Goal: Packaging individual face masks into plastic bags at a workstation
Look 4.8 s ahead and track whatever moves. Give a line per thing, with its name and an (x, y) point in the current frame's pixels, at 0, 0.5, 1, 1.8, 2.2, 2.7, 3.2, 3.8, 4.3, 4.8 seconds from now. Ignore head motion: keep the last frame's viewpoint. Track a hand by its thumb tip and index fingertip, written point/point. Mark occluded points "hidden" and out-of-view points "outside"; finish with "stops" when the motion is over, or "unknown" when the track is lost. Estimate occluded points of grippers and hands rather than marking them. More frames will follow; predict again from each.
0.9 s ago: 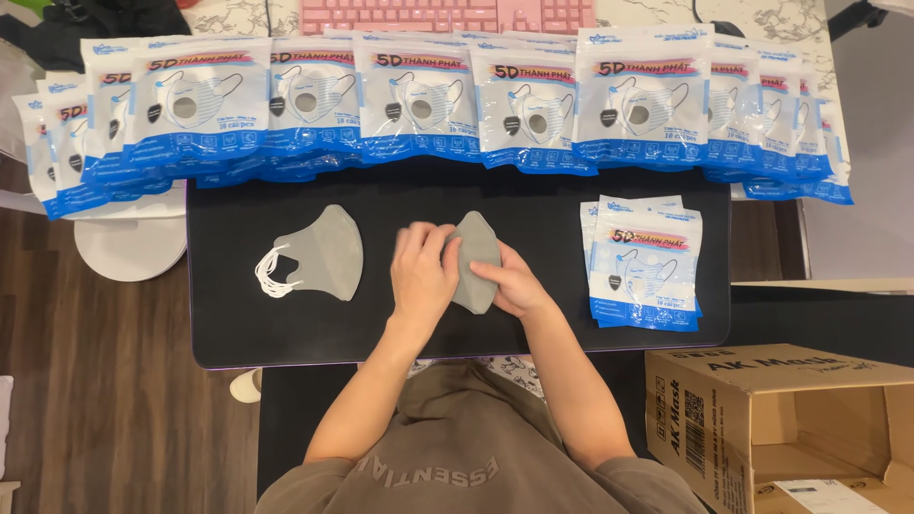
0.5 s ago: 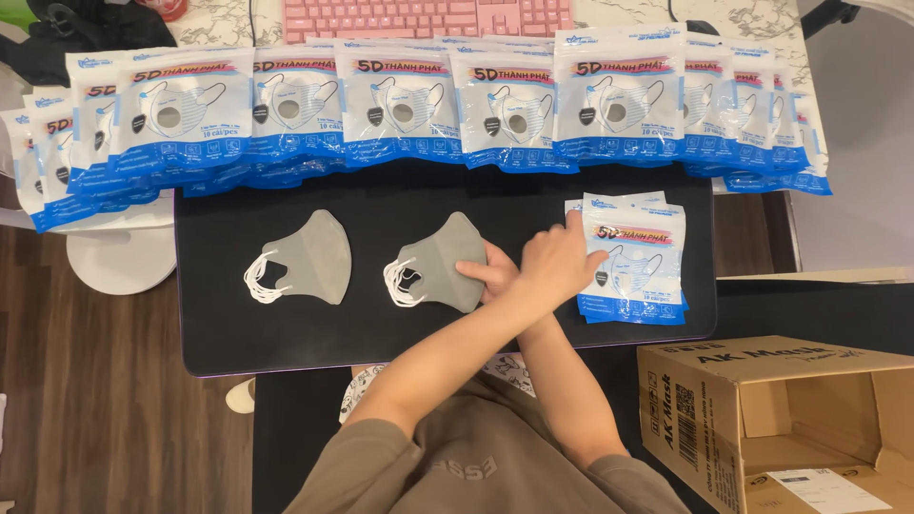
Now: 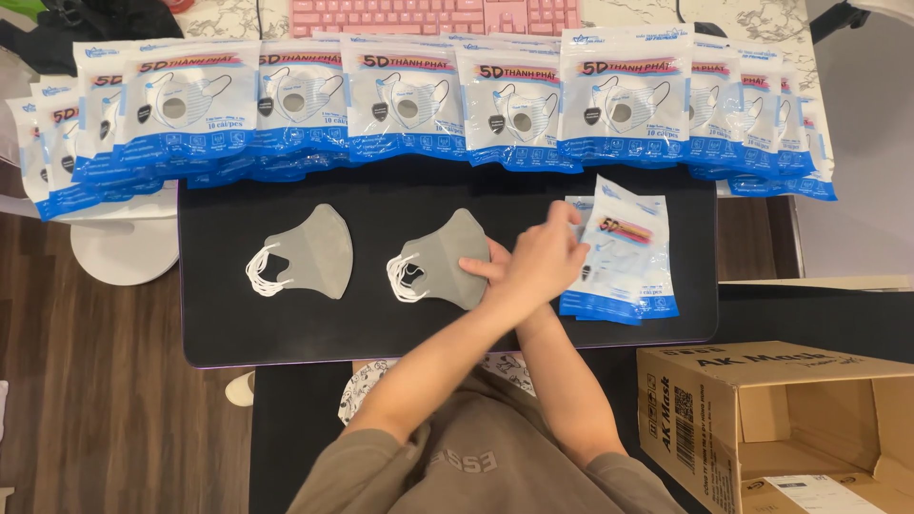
stack of gray face masks: (448, 261) (483, 251) (472, 274) (469, 293) (465, 301) (494, 295) hidden hidden hidden hidden
blue and white plastic mask bag: (615, 253) (424, 265) (401, 256) (427, 241) (426, 240) (426, 249) (457, 259) (454, 253) (458, 288) (449, 310)
left hand: (577, 250)/(569, 223) (427, 232)/(424, 230) (436, 276)/(431, 230) (447, 289)/(442, 271) (456, 312)/(439, 270) (462, 301)/(488, 271) (486, 322)/(511, 296) (487, 358)/(490, 299) (427, 314)/(428, 300) (405, 304)/(399, 302)
right hand: (462, 261)/(459, 237) (451, 274)/(453, 254) (455, 278)/(461, 269) (461, 315)/(465, 297) (472, 303)/(469, 297) (468, 291)/(476, 280) (474, 293)/(482, 291) (467, 301)/(473, 271) (506, 300)/(498, 309) (514, 294)/(525, 294)

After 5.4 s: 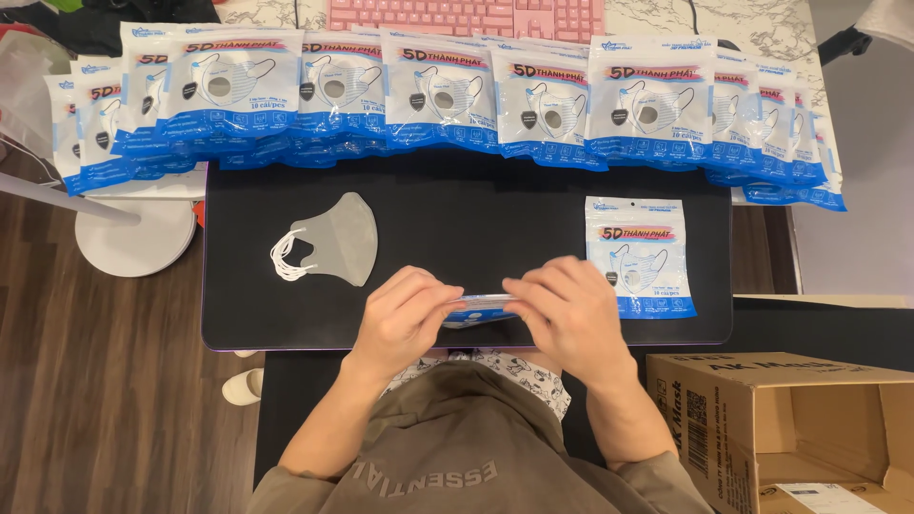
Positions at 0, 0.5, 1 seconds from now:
right hand: (508, 297)/(508, 287) (484, 297)/(484, 290) (493, 281)/(480, 293)

